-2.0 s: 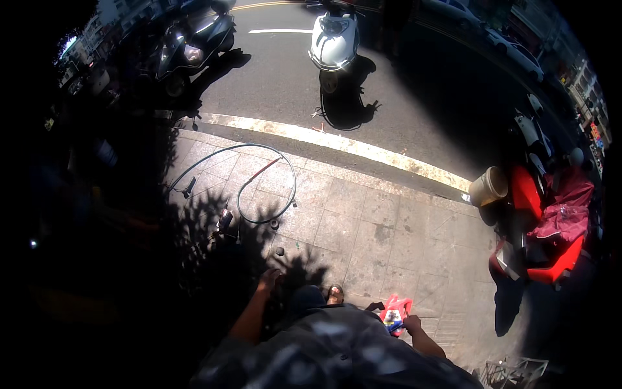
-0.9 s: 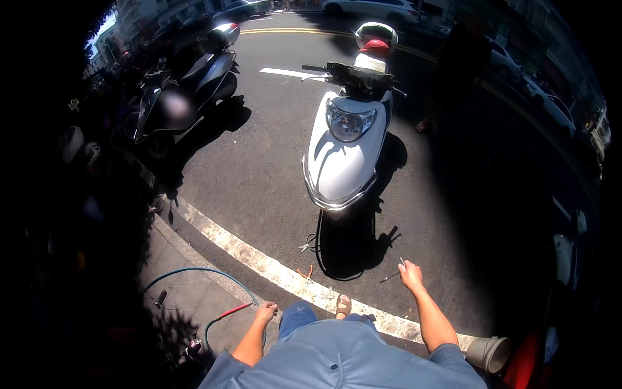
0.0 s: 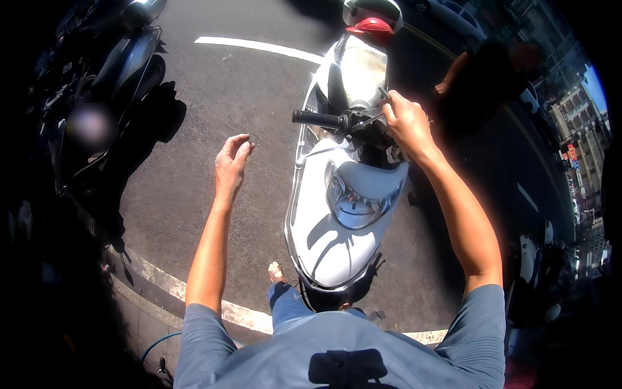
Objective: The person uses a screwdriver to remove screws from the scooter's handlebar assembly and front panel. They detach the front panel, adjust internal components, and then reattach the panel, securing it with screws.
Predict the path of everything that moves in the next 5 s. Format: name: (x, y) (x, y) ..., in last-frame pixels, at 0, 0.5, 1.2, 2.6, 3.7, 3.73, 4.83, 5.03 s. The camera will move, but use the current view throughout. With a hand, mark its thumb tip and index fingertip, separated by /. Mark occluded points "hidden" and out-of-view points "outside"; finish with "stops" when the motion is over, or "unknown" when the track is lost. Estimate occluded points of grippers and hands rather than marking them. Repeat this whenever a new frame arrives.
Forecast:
metal T-handle socket wrench: (380, 105) (351, 94) (355, 108) (377, 87) (350, 182) (347, 197) (335, 385) (350, 388)
left hand: (247, 147)/(247, 139) (337, 123)/(325, 112) (326, 125)/(314, 117) (321, 126)/(313, 107) (319, 138)/(320, 112) (320, 138)/(321, 113) (331, 381)/(334, 378) (348, 384)/(351, 382)
right hand: (379, 104)/(385, 106) (361, 101)/(359, 94) (346, 108)/(347, 115) (343, 113)/(350, 99) (345, 185)/(336, 195) (340, 192)/(335, 205) (327, 345)/(327, 343) (324, 313)/(323, 311)

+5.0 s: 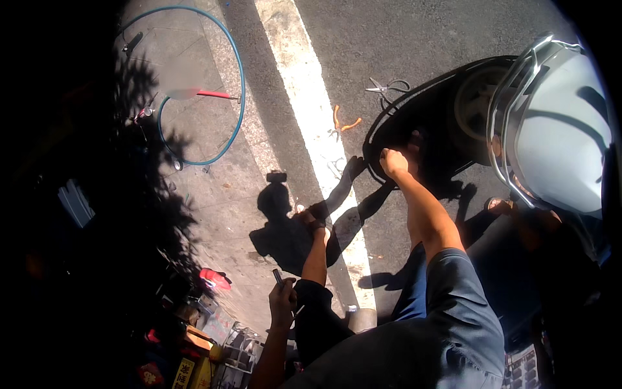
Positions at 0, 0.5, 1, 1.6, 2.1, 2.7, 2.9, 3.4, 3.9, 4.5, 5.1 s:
metal T-handle socket wrench: (284, 290) (289, 286) (298, 285) (289, 205) (293, 214) (299, 246) (297, 243) hidden hidden hidden hidden
orange-handled needle-nose pliers: (341, 124) (341, 124) (341, 124) (341, 124) (341, 124) (338, 196) (392, 247) hidden hidden hidden hidden
left hand: (289, 282)/(295, 283) (297, 283)/(302, 283) (303, 282)/(309, 284) (297, 204)/(300, 207) (302, 214)/(305, 216) (309, 240)/(312, 243) (315, 245)/(315, 250) unknown
right hand: (378, 161)/(379, 159) (353, 136)/(354, 133) (329, 134)/(330, 133) (303, 207)/(306, 204) (326, 165)/(330, 156) (338, 196)/(340, 201) (380, 242)/(379, 249) unknown

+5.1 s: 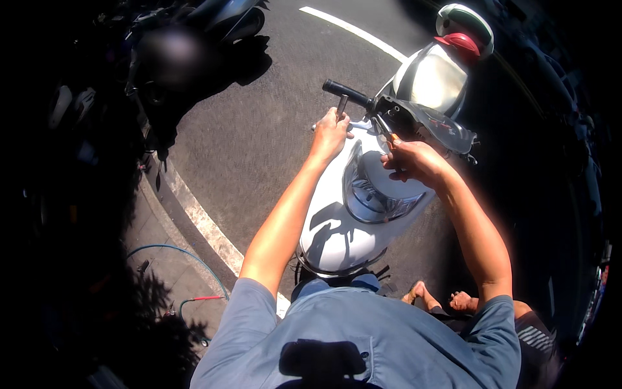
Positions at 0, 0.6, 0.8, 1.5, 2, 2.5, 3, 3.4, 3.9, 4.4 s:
orange-handled needle-nose pliers: (388, 135) (390, 124) (393, 123) (388, 139) (380, 138) (380, 138) (391, 154) (391, 155) (400, 154) (410, 143)
scooter handlebar assembly with speedometer: (420, 123) (413, 120) (413, 119) (425, 125) (431, 129) stops
right hand: (396, 141)/(389, 153) (398, 126)/(394, 142) (400, 124)/(399, 142) (390, 148)/(387, 158) (369, 153)/(369, 159) (372, 155)/(363, 147) (385, 172)/(383, 162) (385, 174)/(382, 162) (393, 169)/(391, 166) (401, 155)/(400, 157)

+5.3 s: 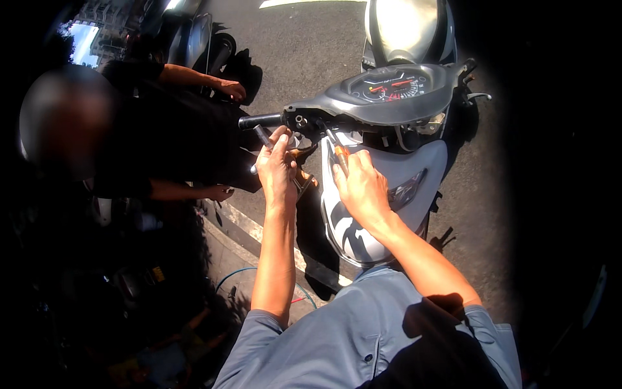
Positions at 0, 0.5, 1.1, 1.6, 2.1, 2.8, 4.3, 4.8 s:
metal T-handle socket wrench: (266, 139) (268, 123) (279, 113) (280, 112) (277, 114) (281, 111) stops
orange-handled needle-nose pliers: (338, 151) (338, 146) (336, 144) (346, 138) stops
left hand: (284, 135)/(283, 128) (283, 127)/(273, 107) (308, 132)/(284, 105) (312, 127)/(276, 102) (309, 127)/(273, 105) (312, 128)/(271, 100) (312, 125)/(274, 105) (312, 126)/(275, 104)
right hand: (336, 169)/(349, 165) (337, 162)/(349, 160) (336, 161)/(346, 156) (351, 154)/(360, 151) stops

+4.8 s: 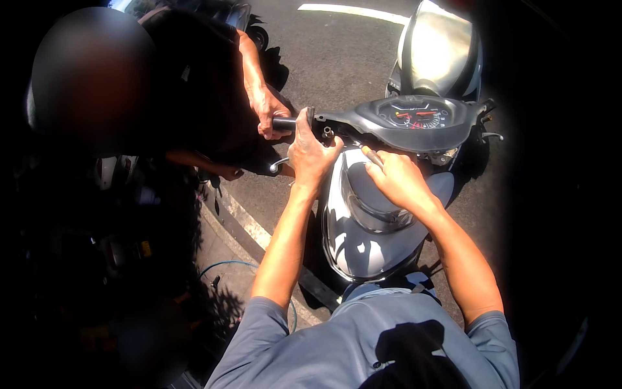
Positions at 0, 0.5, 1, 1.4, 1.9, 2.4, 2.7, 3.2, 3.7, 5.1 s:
metal T-handle socket wrench: (310, 119) (307, 120) (308, 120) (309, 120) (311, 121) (313, 122) (317, 122) (326, 119) (326, 125) (314, 135)
orange-handled needle-nose pliers: (368, 153) (368, 156) (368, 156) (369, 155) (365, 155) (370, 154) (378, 151) (384, 149) (392, 156) (376, 170)
scooter handlebar assembly with speedometer: (405, 124) (403, 126) (405, 125) (404, 126) (406, 124) (406, 124) (402, 126) (392, 124) (377, 123) (391, 122)
left hand: (335, 136)/(305, 109) (335, 137)/(303, 110) (337, 137)/(305, 110) (339, 140)/(305, 110) (336, 141)/(305, 110) (328, 144)/(311, 113) (325, 139)/(316, 113) (333, 137)/(326, 111) (330, 142)/(325, 117) (326, 149)/(319, 122)
right hand: (370, 167)/(377, 166) (371, 168)/(378, 167) (371, 171)/(375, 169) (372, 168)/(376, 170) (369, 171)/(374, 168) (373, 169)/(380, 171) (379, 167)/(393, 174) (385, 165)/(401, 173) (390, 171)/(410, 179) (376, 180)/(383, 180)

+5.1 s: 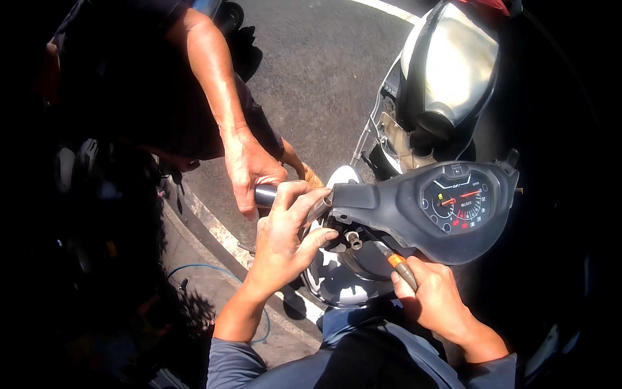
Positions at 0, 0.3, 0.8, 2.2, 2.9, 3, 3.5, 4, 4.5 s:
right hand: (396, 279)/(403, 276) (395, 278)/(403, 271) (394, 282)/(399, 277) (392, 274)/(398, 276) (392, 273)/(395, 267) (392, 274)/(393, 264) (390, 271)/(396, 270) stops

